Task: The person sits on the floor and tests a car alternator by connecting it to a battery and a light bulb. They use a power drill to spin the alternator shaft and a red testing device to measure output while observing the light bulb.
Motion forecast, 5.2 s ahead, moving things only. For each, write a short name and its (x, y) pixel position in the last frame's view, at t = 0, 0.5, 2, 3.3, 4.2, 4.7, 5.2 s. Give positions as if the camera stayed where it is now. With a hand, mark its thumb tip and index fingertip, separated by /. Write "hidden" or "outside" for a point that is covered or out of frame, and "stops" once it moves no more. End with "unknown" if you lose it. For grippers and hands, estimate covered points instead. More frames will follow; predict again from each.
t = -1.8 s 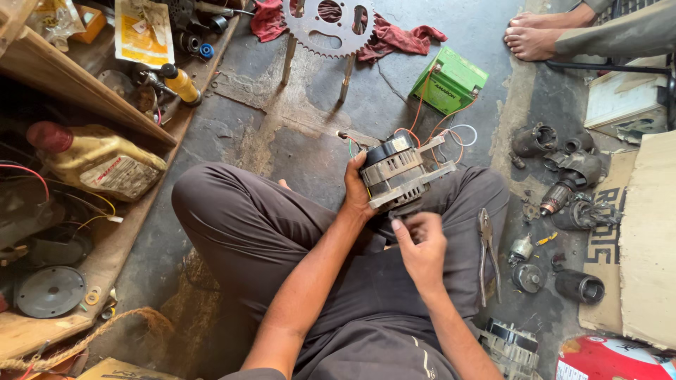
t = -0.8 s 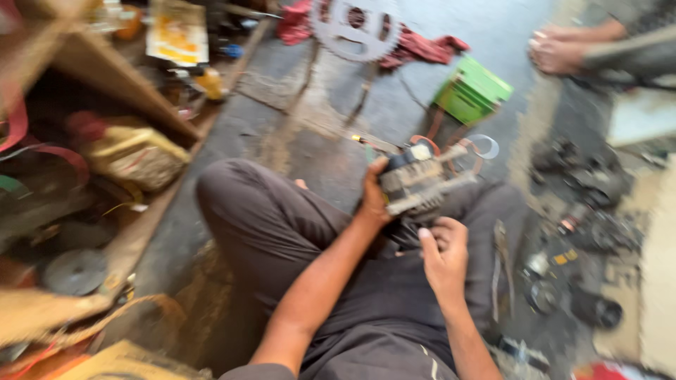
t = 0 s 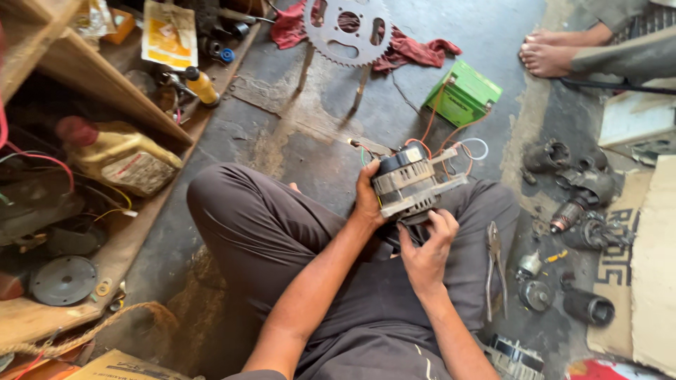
silver car alternator: (407, 184) (405, 179) (417, 181) (405, 188) (416, 187) stops
test light bulb with leads: (355, 144) (355, 144) (385, 160) (375, 171) (384, 161) (393, 162) (392, 158)
left hand: (373, 161)/(400, 160) (370, 158)/(400, 157) (426, 206)/(401, 148) (411, 223)/(404, 144) (409, 224)/(414, 151) (408, 220)/(413, 156) (403, 217)/(410, 152)
right hand: (399, 225)/(431, 211) (401, 228)/(401, 237) (403, 243)/(424, 208) (397, 221)/(412, 202) (451, 198)/(455, 192) (443, 201)/(445, 189) (449, 221)/(452, 214)

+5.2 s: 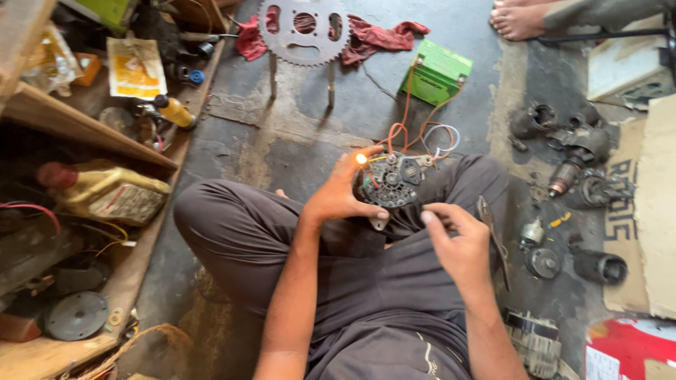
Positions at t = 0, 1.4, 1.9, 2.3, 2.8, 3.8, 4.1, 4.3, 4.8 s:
test light bulb with leads: (361, 158) (366, 187) (360, 193) (358, 191) (357, 192) (362, 191) (362, 194) (363, 194) (366, 203)
right hand: (426, 214)/(428, 205) (376, 185)/(377, 176) stops

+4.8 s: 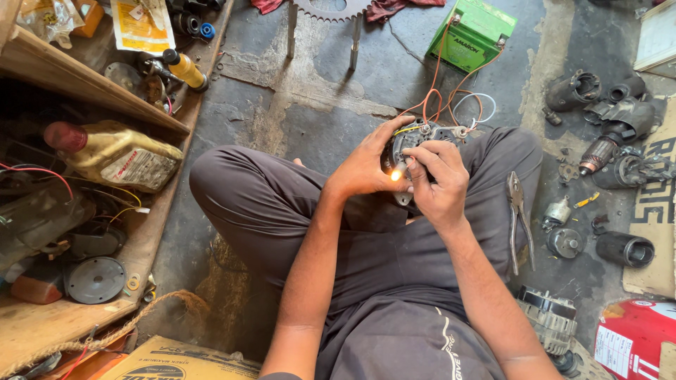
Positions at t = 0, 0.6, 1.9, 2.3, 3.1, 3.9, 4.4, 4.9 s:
test light bulb with leads: (397, 173) (394, 174) (398, 163) (397, 163) (394, 169) (390, 121) (392, 131) (453, 68)
left hand: (412, 189)/(411, 116) (414, 188)/(411, 116) (413, 191)/(410, 117) (414, 190)/(410, 117) (413, 190)/(410, 117) (413, 190)/(408, 116) (410, 187)/(409, 118) (409, 169)/(405, 119)
right hand: (409, 158)/(410, 149) (408, 158)/(411, 149) (409, 159)/(414, 153) (410, 159)/(414, 153) (408, 157)/(410, 149) (408, 158)/(414, 153) (408, 163)/(412, 155) (442, 122)/(444, 118)

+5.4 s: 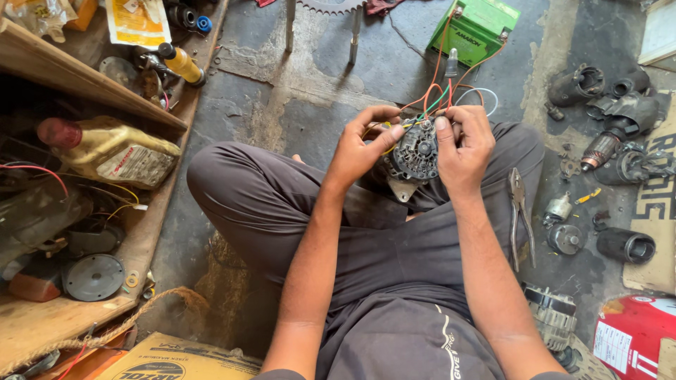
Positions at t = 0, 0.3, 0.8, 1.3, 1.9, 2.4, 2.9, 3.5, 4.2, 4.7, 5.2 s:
test light bulb with leads: (452, 62) (455, 62) (458, 62) (503, 85) (478, 73) (476, 72) (478, 67) (496, 159) (484, 178) (476, 181) (482, 140)
yellow wire: (380, 127) (375, 130) (375, 130) (403, 140) (404, 124) (399, 123) (394, 126) (384, 151) (384, 156) (372, 155) (368, 152)
left hand: (399, 131)/(398, 115) (392, 120)/(392, 113) (391, 120)/(393, 112) (390, 121)/(401, 112) (397, 129)/(404, 111) (399, 131)/(405, 113) (398, 133)/(406, 113) (394, 129)/(403, 111) (383, 124)/(397, 110) (363, 113)/(385, 127) (348, 108)/(354, 143)
right hand: (440, 118)/(445, 116) (439, 118)/(445, 116) (451, 118)/(451, 119) (484, 129)/(487, 126) (474, 122)/(479, 113) (473, 123)/(479, 115) (472, 123)/(477, 115) (453, 192)/(460, 184) (434, 189)/(444, 184) (429, 189)/(437, 186) (439, 161)/(447, 158)

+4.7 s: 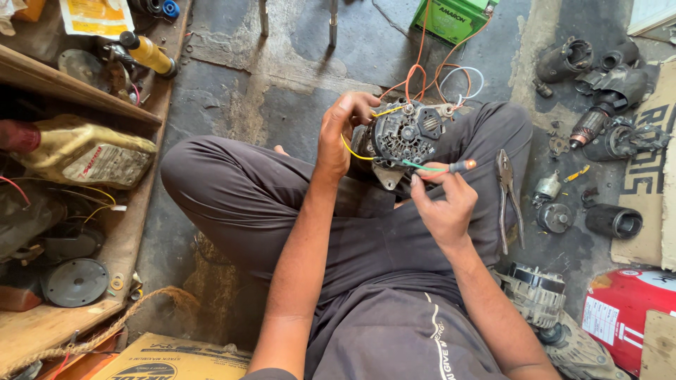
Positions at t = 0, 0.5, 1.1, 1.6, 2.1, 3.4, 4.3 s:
test light bulb with leads: (464, 166) (469, 123) (477, 85) (471, 72) (467, 80) (405, 158) (403, 140)
yellow wire: (346, 147) (345, 143) (348, 129) (348, 131) (348, 133) (332, 128) (333, 107)
left hand: (345, 99)/(368, 112) (328, 93)/(337, 130) (335, 92)/(346, 121) (338, 93)/(344, 123) (338, 93)/(343, 125) (314, 91)/(339, 112) (297, 99)/(329, 101)
right hand: (416, 176)/(424, 172) (425, 147)/(433, 143) (431, 120)/(435, 119) (428, 111)/(433, 109) (425, 116)/(430, 116) (379, 162)/(385, 159) (372, 156)/(378, 150)

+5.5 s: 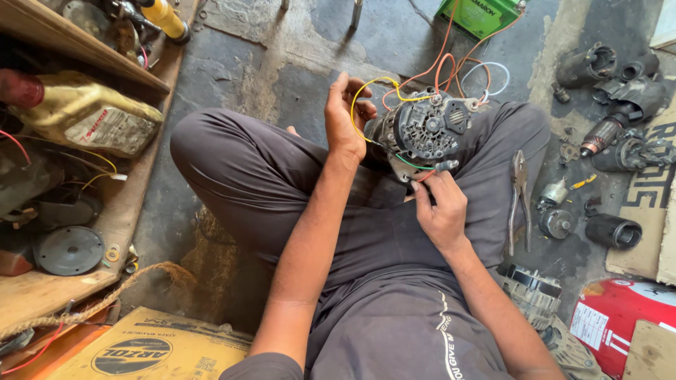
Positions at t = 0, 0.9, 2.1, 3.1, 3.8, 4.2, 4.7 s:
silver car alternator: (423, 131) (423, 131) (423, 131) (423, 131) (423, 131) (422, 136) (441, 137)
test light bulb with leads: (447, 166) (446, 175) (438, 185) (450, 104) (432, 103) (419, 96) (424, 103)
yellow wire: (359, 92) (362, 89) (363, 88) (365, 86) (384, 77) (366, 83) (366, 83)
left hand: (338, 77)/(358, 86) (335, 76)/(358, 86) (335, 79)/(358, 89) (346, 72)/(361, 85) (369, 83)/(364, 82) (387, 152)/(378, 136) (440, 174)/(429, 96)
right hand: (415, 180)/(418, 175) (408, 187)/(409, 178) (403, 187)/(407, 181) (437, 139)/(435, 129) (429, 143)/(441, 128) (430, 149)/(440, 131) (439, 214)/(442, 208)

